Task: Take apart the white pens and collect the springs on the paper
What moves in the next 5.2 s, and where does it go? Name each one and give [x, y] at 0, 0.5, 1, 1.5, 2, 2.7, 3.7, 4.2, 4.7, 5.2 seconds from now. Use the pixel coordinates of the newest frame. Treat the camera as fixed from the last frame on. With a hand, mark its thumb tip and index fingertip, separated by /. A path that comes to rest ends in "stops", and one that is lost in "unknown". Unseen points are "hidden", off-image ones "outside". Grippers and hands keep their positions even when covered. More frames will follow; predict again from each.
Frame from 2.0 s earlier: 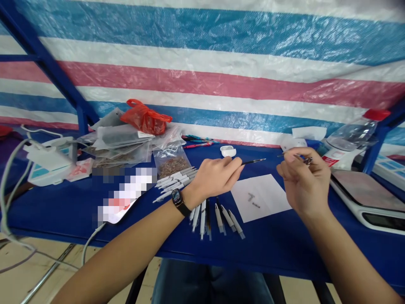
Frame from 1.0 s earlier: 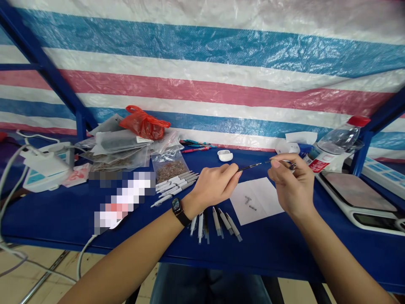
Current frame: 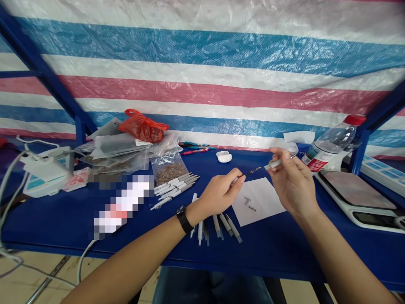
white pen barrel with refill: [234, 182] [235, 183] [236, 179] [241, 180] [238, 177] [238, 178] [178, 190] [170, 198] stops
grey pen grip section: [277, 163] [250, 175] [250, 174] [253, 177] [249, 175] [249, 176] [190, 183] [195, 183] stops
white pen barrel: [194, 211] [194, 211] [194, 211] [194, 211] [194, 211] [194, 211] [194, 211] [194, 211] [194, 211] [194, 203]
small metal spring: hidden hidden hidden hidden hidden hidden hidden hidden [248, 200] [248, 182]
left hand: [243, 179]/[238, 187] [245, 185]/[241, 184] [238, 181]/[237, 183] [244, 183]/[239, 185] [241, 180]/[237, 183] [243, 180]/[235, 184] [179, 185]/[175, 182] [193, 199]/[182, 213] [168, 205]/[169, 210] [188, 206]/[188, 210]
right hand: [283, 151]/[273, 162] [250, 169]/[245, 166] [245, 177]/[247, 170] [254, 162]/[257, 181] [249, 168]/[253, 179] [249, 165]/[257, 184] [241, 194]/[247, 195] [247, 200]/[251, 202] [247, 198]/[249, 200] [249, 183]/[247, 184]

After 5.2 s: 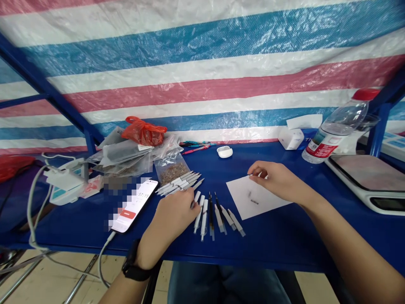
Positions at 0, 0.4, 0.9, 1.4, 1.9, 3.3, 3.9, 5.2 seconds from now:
white pen barrel: [196, 200] [197, 182] [221, 168] [217, 167] [213, 165] [207, 163] [216, 168] [220, 172]
small metal spring: [249, 176] [244, 174] [229, 171] [224, 171] [224, 170] hidden hidden [232, 153]
left hand: [191, 203]/[190, 207] [196, 187]/[192, 193] [230, 166]/[221, 178] [229, 165]/[216, 175] [222, 161]/[215, 173] [214, 160]/[205, 170] [223, 167]/[217, 176] [227, 163]/[218, 186]
right hand: [250, 177]/[248, 178] [241, 175]/[245, 177] [227, 175]/[233, 175] [222, 172]/[228, 173] [225, 171]/[226, 175] [235, 148]/[238, 150] [237, 145]/[243, 151] [231, 144]/[237, 145]

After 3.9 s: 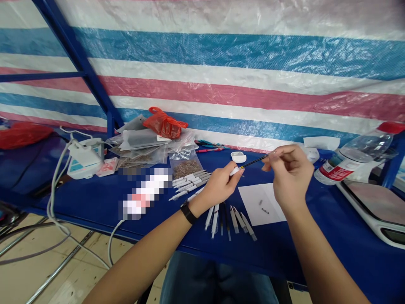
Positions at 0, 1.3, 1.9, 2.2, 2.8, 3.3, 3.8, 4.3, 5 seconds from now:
white pen barrel: [234, 171] [240, 176] [240, 178] [240, 177] [239, 177] [238, 177] [239, 177] [238, 176] [235, 176]
black ink refill: [254, 161] [251, 166] [251, 169] [251, 168] [250, 168] [250, 168] [251, 166] [248, 168] hidden
small metal spring: hidden [258, 160] [257, 164] [256, 164] [254, 164] [254, 163] [256, 163] [250, 165] hidden
left hand: [244, 171]/[235, 179] [252, 168]/[237, 189] [253, 171]/[236, 190] [252, 172]/[236, 190] [251, 171]/[235, 187] [250, 170]/[234, 187] [250, 170]/[234, 186] [250, 167]/[234, 185] [248, 168]/[232, 185]
right hand: [267, 153]/[271, 160] [261, 151]/[264, 153] [257, 153]/[264, 153] [257, 155]/[264, 153] [254, 156]/[259, 153] [254, 156]/[260, 154] [256, 153]/[261, 156] [246, 157]/[255, 156] [244, 161]/[247, 165]

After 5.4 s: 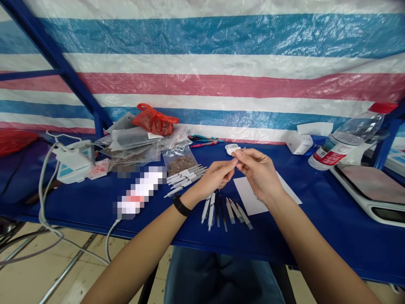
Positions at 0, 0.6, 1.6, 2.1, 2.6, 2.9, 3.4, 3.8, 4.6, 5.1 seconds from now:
grey pen grip section: [244, 215] [244, 215] [236, 208] [271, 139] [256, 149] [267, 144] [262, 148] [241, 163] [247, 165] [244, 166]
black ink refill: hidden [236, 151] [236, 151] [242, 156] [244, 159] [244, 159] [245, 158] hidden hidden hidden
small metal spring: hidden [240, 146] [240, 146] [245, 152] [247, 154] [248, 155] [248, 156] hidden hidden hidden
left hand: [242, 156]/[227, 178] [238, 154]/[224, 175] [238, 154]/[222, 176] [242, 160]/[223, 180] [244, 163]/[225, 181] [244, 163]/[225, 181] [244, 163]/[225, 181] [241, 171]/[235, 179] [238, 172]/[233, 180] [238, 172]/[231, 180]
right hand: [233, 153]/[240, 157] [241, 174]/[244, 177] [243, 208]/[244, 215] [270, 135]/[279, 142] [254, 146]/[264, 151] [267, 141]/[275, 146] [261, 145]/[269, 151] [240, 161]/[245, 164] [235, 156]/[255, 175] [235, 155]/[249, 173]

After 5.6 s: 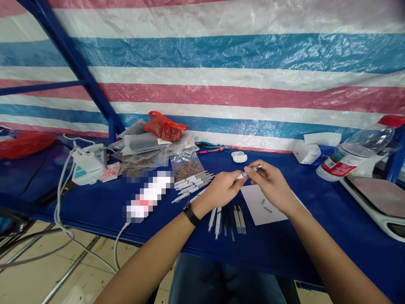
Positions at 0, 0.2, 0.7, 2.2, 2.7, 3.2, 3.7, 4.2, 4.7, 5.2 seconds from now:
white pen barrel: [240, 177] [242, 179] [242, 179] [199, 197] [199, 197] [199, 197] hidden hidden hidden hidden
white pen barrel: [212, 217] [212, 217] [212, 217] [212, 217] [212, 217] [212, 217] [211, 203] [217, 194] [249, 173] [234, 175]
white pen barrel: [218, 220] [218, 220] [218, 220] [218, 220] [218, 220] [218, 220] [221, 226] [227, 226] stops
grey pen grip section: [252, 171] [255, 173] [252, 173] [211, 186] [211, 186] [211, 186] [211, 186] hidden hidden hidden
black ink refill: hidden hidden hidden [225, 216] [225, 216] [225, 216] [232, 204] [242, 189] [257, 167] [242, 168]
right hand: [242, 166]/[249, 178] [243, 164]/[262, 184] [242, 166]/[256, 181] [257, 168]/[263, 175] [253, 170]/[259, 177] [229, 195]/[235, 199] [220, 204]/[226, 208] [244, 171]/[246, 176] [262, 159]/[264, 165] [265, 196]/[266, 196]

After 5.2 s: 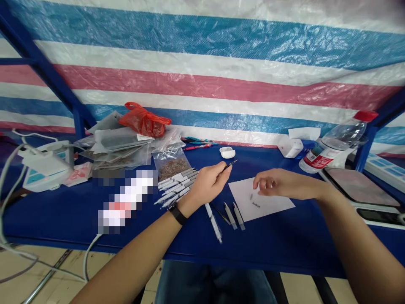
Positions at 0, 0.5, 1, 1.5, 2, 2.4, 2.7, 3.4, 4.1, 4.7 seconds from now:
white pen barrel: [221, 171] [223, 173] [228, 179] [232, 183] [231, 184] [230, 182] [227, 181] [225, 179] [228, 179] [227, 183]
grey pen grip section: [239, 217] [239, 217] [239, 217] [239, 217] [239, 217] [239, 217] [239, 217] [239, 218] [270, 167] [243, 179]
black ink refill: [230, 164] [232, 165] [238, 172] [240, 177] [240, 177] [238, 177] [236, 173] [235, 171] [238, 173] hidden
small metal spring: [252, 197] [250, 195] [256, 163] [248, 175] [247, 174] [242, 175] [241, 170] [241, 168] [242, 170] hidden
left hand: [230, 168]/[217, 178] [234, 168]/[218, 180] [239, 175]/[223, 187] [242, 180]/[226, 190] [242, 180]/[226, 191] [241, 180]/[227, 190] [237, 176]/[223, 186] [236, 174]/[220, 186] [237, 176]/[222, 187] [234, 184]/[228, 186]
right hand: [253, 191]/[253, 191] [250, 196]/[250, 199] [259, 164]/[252, 160] [252, 174]/[250, 170] [250, 174]/[250, 170] [244, 178]/[244, 175] [241, 182]/[239, 173] [232, 214]/[240, 217] [276, 163]/[280, 164] [245, 179]/[243, 177]

